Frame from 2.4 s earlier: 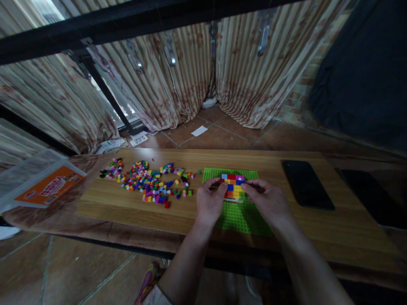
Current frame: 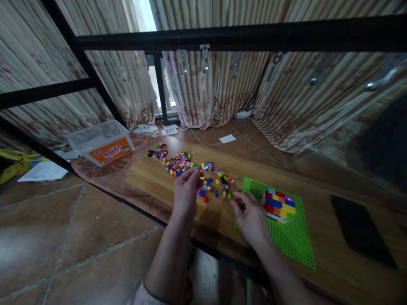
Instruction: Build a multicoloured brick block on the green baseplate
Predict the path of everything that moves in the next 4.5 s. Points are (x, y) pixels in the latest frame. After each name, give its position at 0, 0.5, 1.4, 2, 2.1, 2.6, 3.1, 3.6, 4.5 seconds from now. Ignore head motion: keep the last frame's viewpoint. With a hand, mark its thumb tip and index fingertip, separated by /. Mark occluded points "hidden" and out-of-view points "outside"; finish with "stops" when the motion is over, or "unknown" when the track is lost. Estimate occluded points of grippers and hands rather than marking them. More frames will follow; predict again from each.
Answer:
small lavender brick: hidden hidden hidden (220, 176) (220, 181) (241, 193) (268, 207) hidden hidden
small lime green brick: hidden hidden hidden (222, 177) (222, 184) (250, 201) (273, 209) (273, 209) (277, 206)
left hand: (202, 169)/(202, 169) (193, 169)/(193, 168) (170, 168)/(172, 165) (196, 172)/(196, 174) (208, 176)/(210, 179) (253, 200)/(248, 198) (276, 205)/(268, 206) (279, 206)/(269, 214) (234, 191)/(236, 190)
right hand: (234, 201)/(231, 195) (227, 196)/(225, 191) (221, 174)/(223, 170) (219, 180)/(219, 175) (219, 187)/(218, 180) (245, 209)/(241, 196) (269, 213)/(266, 208) (271, 214)/(265, 209) (278, 210)/(273, 201)

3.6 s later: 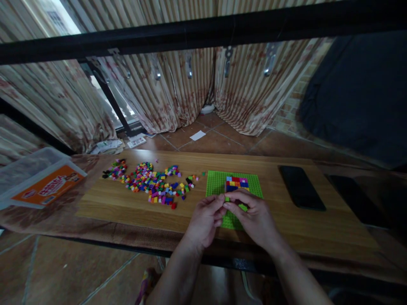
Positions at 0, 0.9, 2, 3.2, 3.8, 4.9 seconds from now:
small lime green brick: (227, 199) (230, 194) (215, 200) (228, 193) hidden hidden
left hand: (227, 196)/(225, 205) (197, 191)/(199, 188) (193, 190)/(199, 184) (223, 204)/(228, 192) (226, 206)/(230, 193) (227, 207)/(230, 194)
right hand: (225, 204)/(221, 201) (231, 198)/(228, 191) (216, 204)/(215, 196) (230, 195)/(227, 189) (231, 198)/(227, 190) (231, 191)/(242, 177)

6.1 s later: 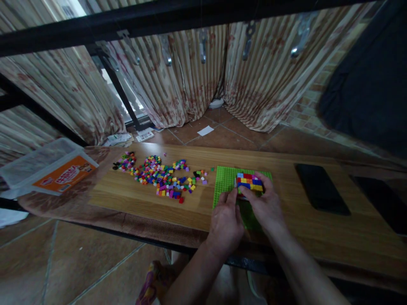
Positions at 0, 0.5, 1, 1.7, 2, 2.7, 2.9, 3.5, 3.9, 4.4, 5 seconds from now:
small lavender brick: hidden hidden hidden (225, 196) (213, 199) (201, 197) hidden hidden hidden hidden hidden
left hand: (237, 207)/(239, 190) (202, 183)/(206, 175) (207, 183)/(211, 182) (226, 193)/(229, 193) (197, 184)/(200, 183) (149, 177)/(144, 197) (140, 177)/(135, 198) (133, 178)/(128, 194) stops
right hand: (242, 185)/(253, 173) (255, 182)/(258, 174) (265, 180)/(266, 173) (225, 201)/(221, 194) (214, 203)/(211, 199) (199, 199)/(200, 196) (199, 194)/(200, 191) (191, 189)/(193, 185) (195, 182)/(191, 181) (194, 183)/(191, 185) (196, 185)/(193, 186)

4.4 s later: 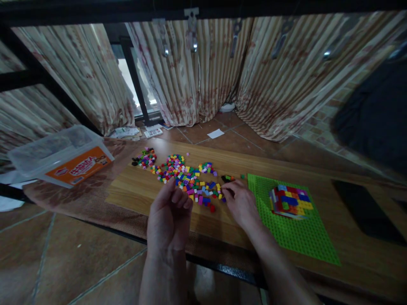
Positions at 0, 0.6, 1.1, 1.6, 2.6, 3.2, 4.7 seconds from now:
small lime green brick: hidden hidden (244, 188) (297, 198) (290, 204) stops
left hand: (177, 181)/(169, 197) (175, 180)/(167, 198) (192, 179)/(183, 195) (276, 210)/(273, 202) (289, 225)/(287, 204) (290, 228)/(282, 203) (228, 182)/(228, 177)
right hand: (225, 189)/(220, 191) (226, 192)/(222, 192) (244, 193)/(239, 184) (297, 203)/(289, 194) (291, 206)/(286, 203) (294, 204)/(285, 204) (312, 194)/(304, 191)

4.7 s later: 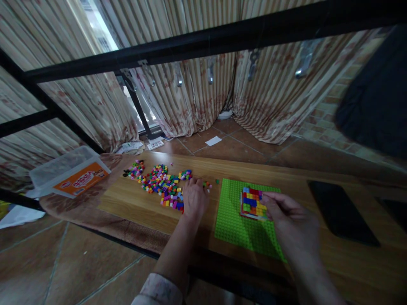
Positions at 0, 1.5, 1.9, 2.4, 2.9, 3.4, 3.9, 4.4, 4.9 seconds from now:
left hand: (203, 188)/(205, 183) (197, 198)/(201, 191) (212, 190)/(212, 183) (249, 212)/(241, 201) (236, 205)/(238, 200) (241, 207)/(244, 203) (249, 203)/(240, 196) (251, 205)/(240, 193) (252, 205)/(242, 195)
right hand: (262, 196)/(260, 194) (263, 198)/(261, 195) (266, 200)/(263, 196) (242, 220)/(239, 215) (264, 211)/(262, 206) (253, 211)/(252, 205) (253, 209)/(254, 197) stops

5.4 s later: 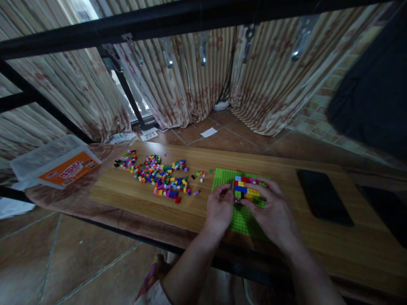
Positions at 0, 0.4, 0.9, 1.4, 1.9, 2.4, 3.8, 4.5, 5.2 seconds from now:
small black brick: (193, 177) (193, 177) (193, 177) (193, 177) (193, 177) (193, 177) (232, 195) (234, 193) (231, 198)
left hand: (230, 191)/(233, 186) (239, 191)/(234, 187) (241, 192)/(237, 187) (238, 192)/(232, 187) (239, 194)/(233, 184) (237, 193)/(231, 184) (235, 197)/(231, 180) (235, 195)/(232, 183) (233, 199)/(232, 182)
right hand: (243, 197)/(244, 186) (261, 195)/(255, 183) (259, 196)/(253, 182) (252, 195)/(249, 179) (250, 196)/(249, 178) (246, 195)/(248, 179) (236, 200)/(229, 193) (236, 198)/(233, 192) (235, 202)/(226, 194)

